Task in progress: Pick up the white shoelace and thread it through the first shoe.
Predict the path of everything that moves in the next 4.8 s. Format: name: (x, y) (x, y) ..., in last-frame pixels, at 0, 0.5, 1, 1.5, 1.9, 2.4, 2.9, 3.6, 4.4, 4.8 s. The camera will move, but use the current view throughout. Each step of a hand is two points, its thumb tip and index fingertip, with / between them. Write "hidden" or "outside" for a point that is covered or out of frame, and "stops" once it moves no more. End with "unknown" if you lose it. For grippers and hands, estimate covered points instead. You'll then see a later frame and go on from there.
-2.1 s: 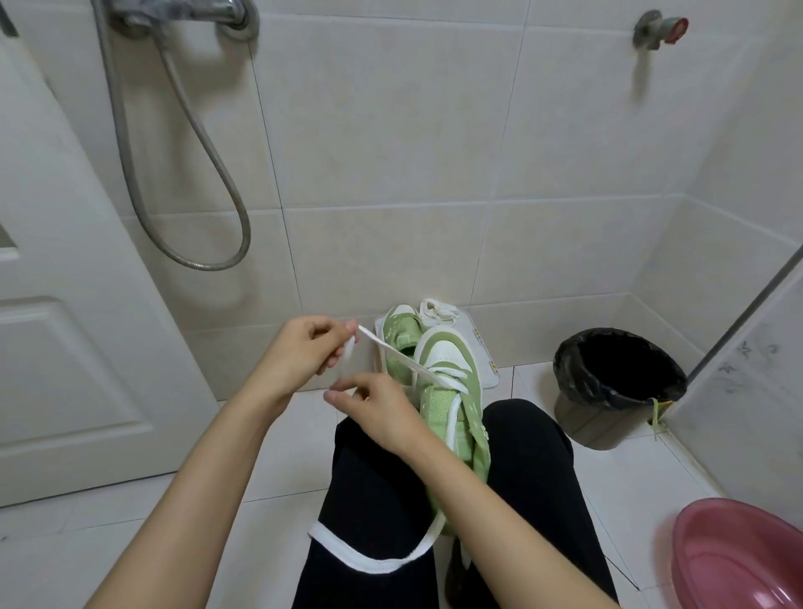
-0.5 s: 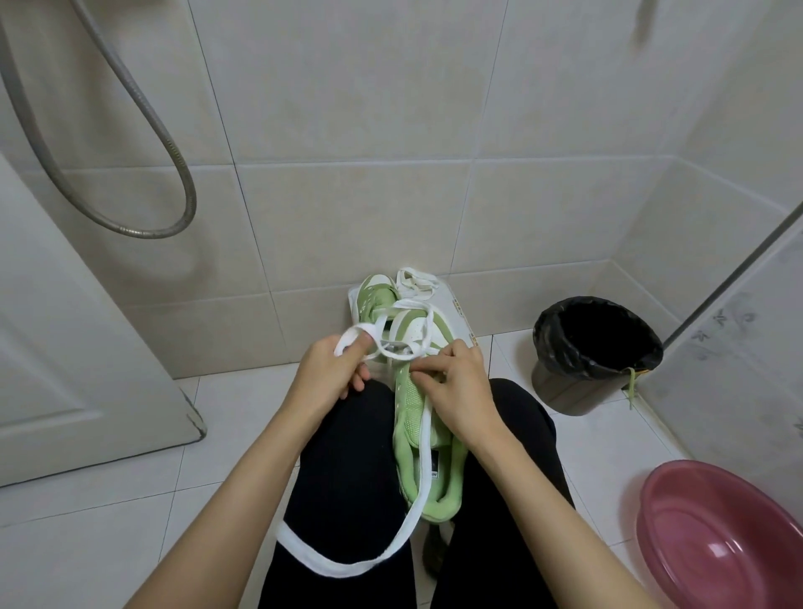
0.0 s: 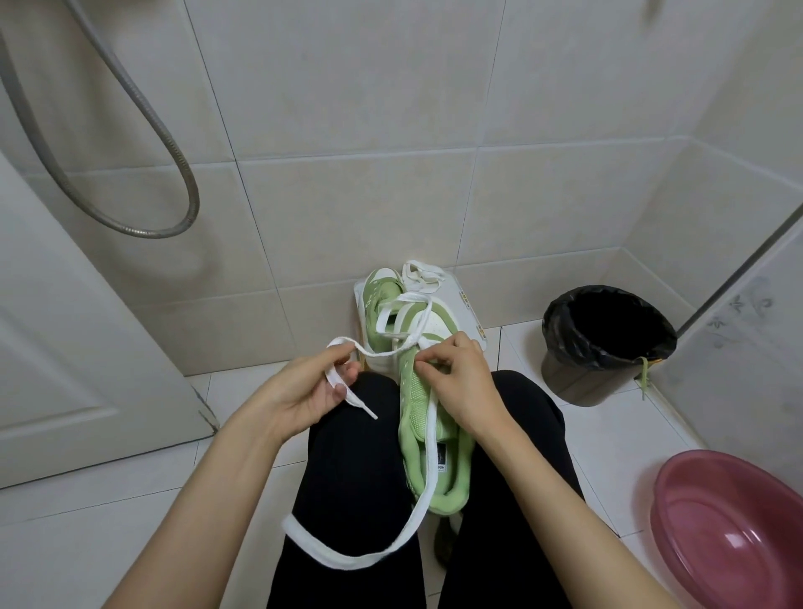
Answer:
green and white sneaker: (430, 404) (431, 410) (429, 404) (432, 400) (431, 401) (434, 400) (441, 408) (445, 416) (441, 428) (441, 425)
white shoelace: (404, 342) (395, 333) (409, 342) (417, 344) (415, 345) (416, 354) (435, 383) (434, 377) (427, 380) (436, 387)
left hand: (358, 348)/(358, 356) (365, 421)/(368, 411) (387, 335)/(390, 348) (387, 351)/(399, 355) (397, 356)/(404, 359) (390, 372)/(391, 351) (424, 399)/(425, 369) (415, 387)/(386, 342) (413, 387)/(402, 350) (413, 385)/(385, 336)
right hand: (415, 359)/(409, 358) (414, 361)/(409, 358) (405, 362)/(407, 355) (406, 360)/(407, 354) (407, 363)/(408, 355) (427, 369)/(425, 375) (535, 447)/(532, 458) (445, 385)/(453, 403) (435, 387)/(443, 385) (559, 435)/(556, 453)

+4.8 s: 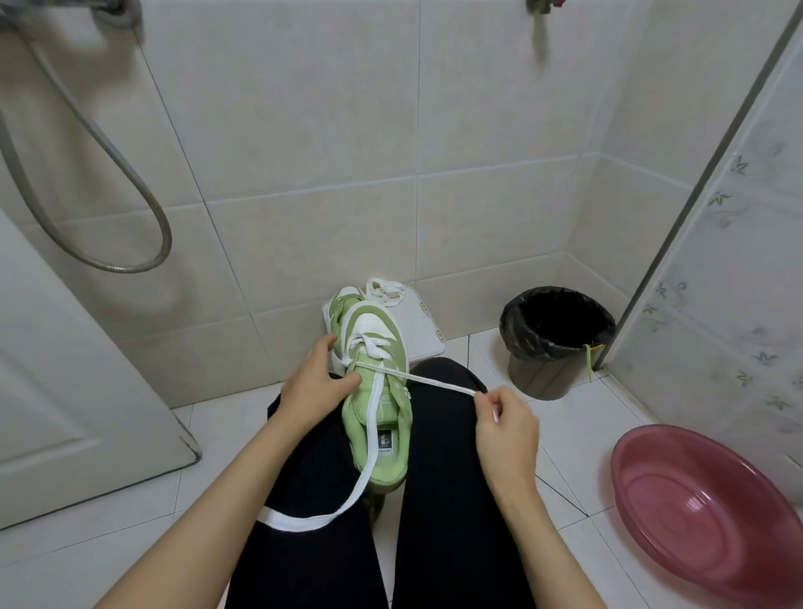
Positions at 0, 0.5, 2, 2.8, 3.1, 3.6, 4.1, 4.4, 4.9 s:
green and white sneaker: (378, 396) (373, 394) (380, 392) (387, 390) (388, 391) (396, 389) (395, 382) stops
white shoelace: (376, 368) (366, 355) (378, 364) (383, 365) (385, 354) (392, 359) (392, 353) (393, 353) (388, 348)
left hand: (360, 371)/(336, 334) (358, 352)/(352, 345) (360, 363)/(360, 355) (383, 391)/(370, 386) (348, 354)/(363, 359) (391, 378)/(373, 364) (360, 368)/(365, 364) (392, 380)/(380, 356) (380, 383)/(375, 375)
right hand: (481, 396)/(478, 411) (363, 369)/(368, 360) (391, 375)/(394, 384) (431, 379)/(432, 382) (437, 352)/(433, 350) (414, 362)/(416, 371) (427, 365)/(437, 372) (415, 366)/(434, 376) (414, 361)/(418, 363)

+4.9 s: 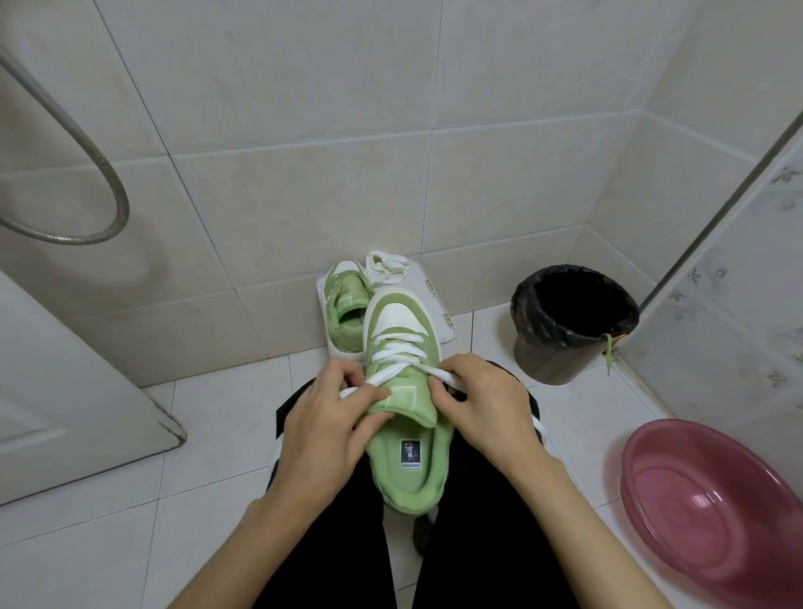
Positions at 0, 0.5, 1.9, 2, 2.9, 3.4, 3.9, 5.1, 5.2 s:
white shoelace: (401, 360) (398, 359) (407, 382) (433, 385) (403, 398) (410, 375) (419, 363) (399, 356) (399, 356)
left hand: (393, 410)/(386, 396) (366, 379)/(346, 402) (342, 428)/(343, 445) (361, 422)/(361, 439) (376, 404)/(380, 423) (408, 388)/(392, 404) (427, 439)/(406, 370) (386, 425)/(382, 397) (385, 426)/(382, 396)
right hand: (432, 375)/(436, 376) (442, 361)/(438, 370) (435, 364)/(425, 382) (373, 398)/(361, 391) (430, 391)/(415, 383) (403, 382)/(404, 375) (430, 373)/(431, 357) (419, 367)/(413, 364) (417, 366)/(412, 364)

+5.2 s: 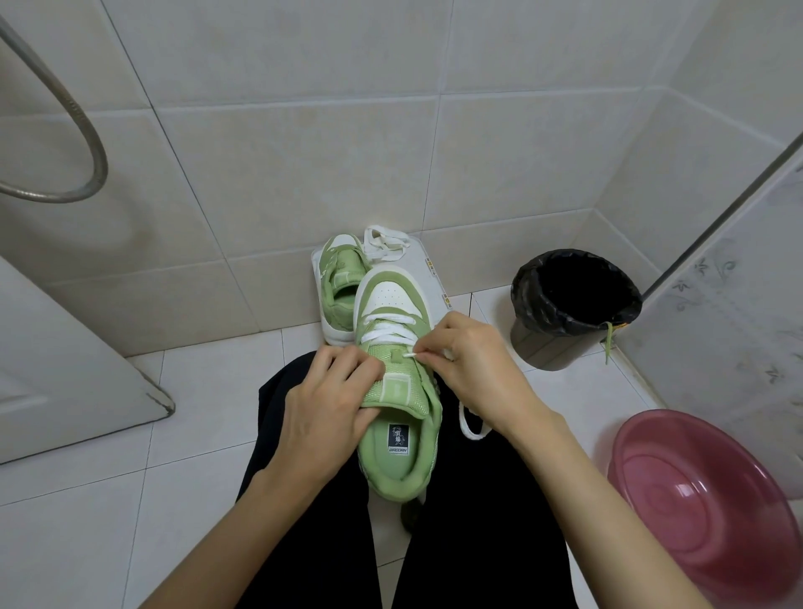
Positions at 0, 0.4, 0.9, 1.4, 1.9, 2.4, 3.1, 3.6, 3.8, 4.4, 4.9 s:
green and white sneaker: (397, 383) (398, 384) (396, 383) (397, 384) (395, 383) (404, 388) (392, 393) (392, 399) (391, 396) (391, 388) (391, 388)
left hand: (379, 410)/(377, 380) (381, 389)/(387, 366) (392, 356)/(390, 357) (388, 357)/(388, 360) (396, 365)/(381, 353) (176, 393)/(171, 405) (386, 348)/(366, 352) (350, 343)/(348, 351) (388, 356)/(363, 365) (306, 357)/(306, 361) (334, 348)/(330, 365)
right hand: (415, 350)/(409, 347) (407, 349)/(400, 347) (399, 350)/(400, 352) (404, 356)/(402, 349) (402, 354)/(401, 351) (470, 325)/(444, 314) (448, 356)/(420, 340) (466, 362)/(437, 329) (480, 366)/(453, 329) (462, 362)/(459, 369) (471, 356)/(465, 360)

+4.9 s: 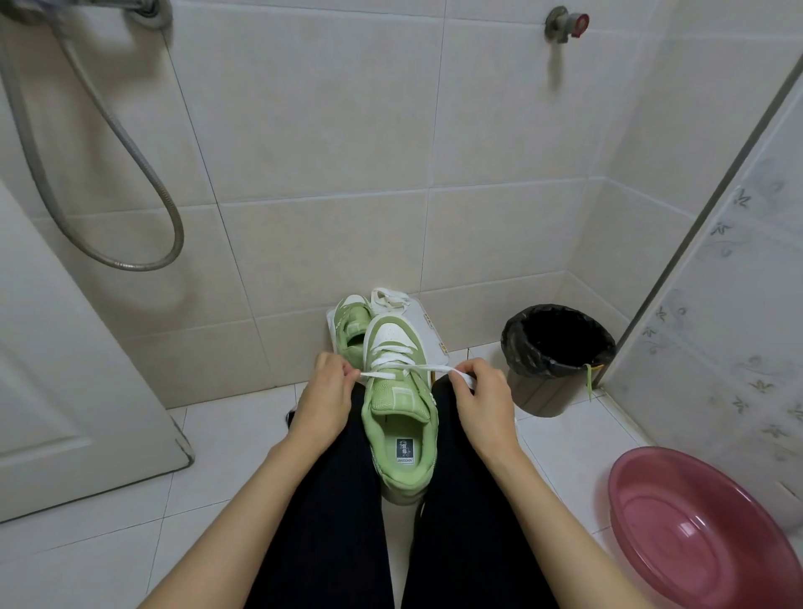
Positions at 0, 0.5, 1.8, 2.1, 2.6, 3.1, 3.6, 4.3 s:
white shoelace: (398, 363) (399, 356) (384, 356) (400, 344) (389, 347) (383, 354) (381, 360) (383, 363)
left hand: (352, 366)/(350, 379) (413, 366)/(419, 351) (333, 338)/(353, 322) (412, 336)/(417, 330) (401, 342)/(403, 341) (373, 360)/(374, 356) (388, 376)/(385, 364) (384, 368)/(381, 371)
right hand: (457, 370)/(452, 374) (418, 356)/(413, 354) (435, 355)/(427, 352) (414, 342)/(410, 340) (402, 347)/(394, 343) (407, 368)/(400, 367) (409, 367)/(409, 367) (410, 364)/(406, 365)

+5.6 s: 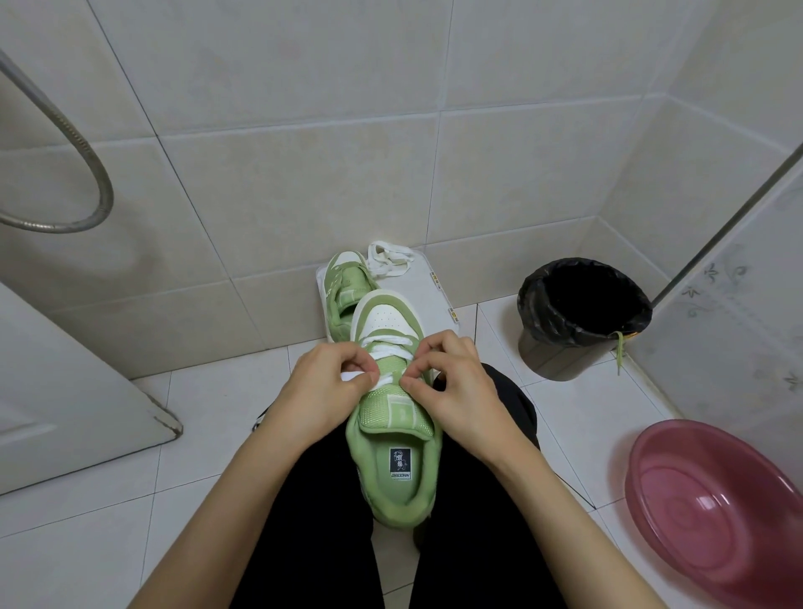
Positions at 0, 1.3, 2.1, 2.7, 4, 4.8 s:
right hand: (396, 377)/(402, 383) (400, 377)/(403, 384) (407, 376)/(405, 384) (406, 377)/(404, 385) (398, 375)/(391, 372) (460, 367)/(446, 363)

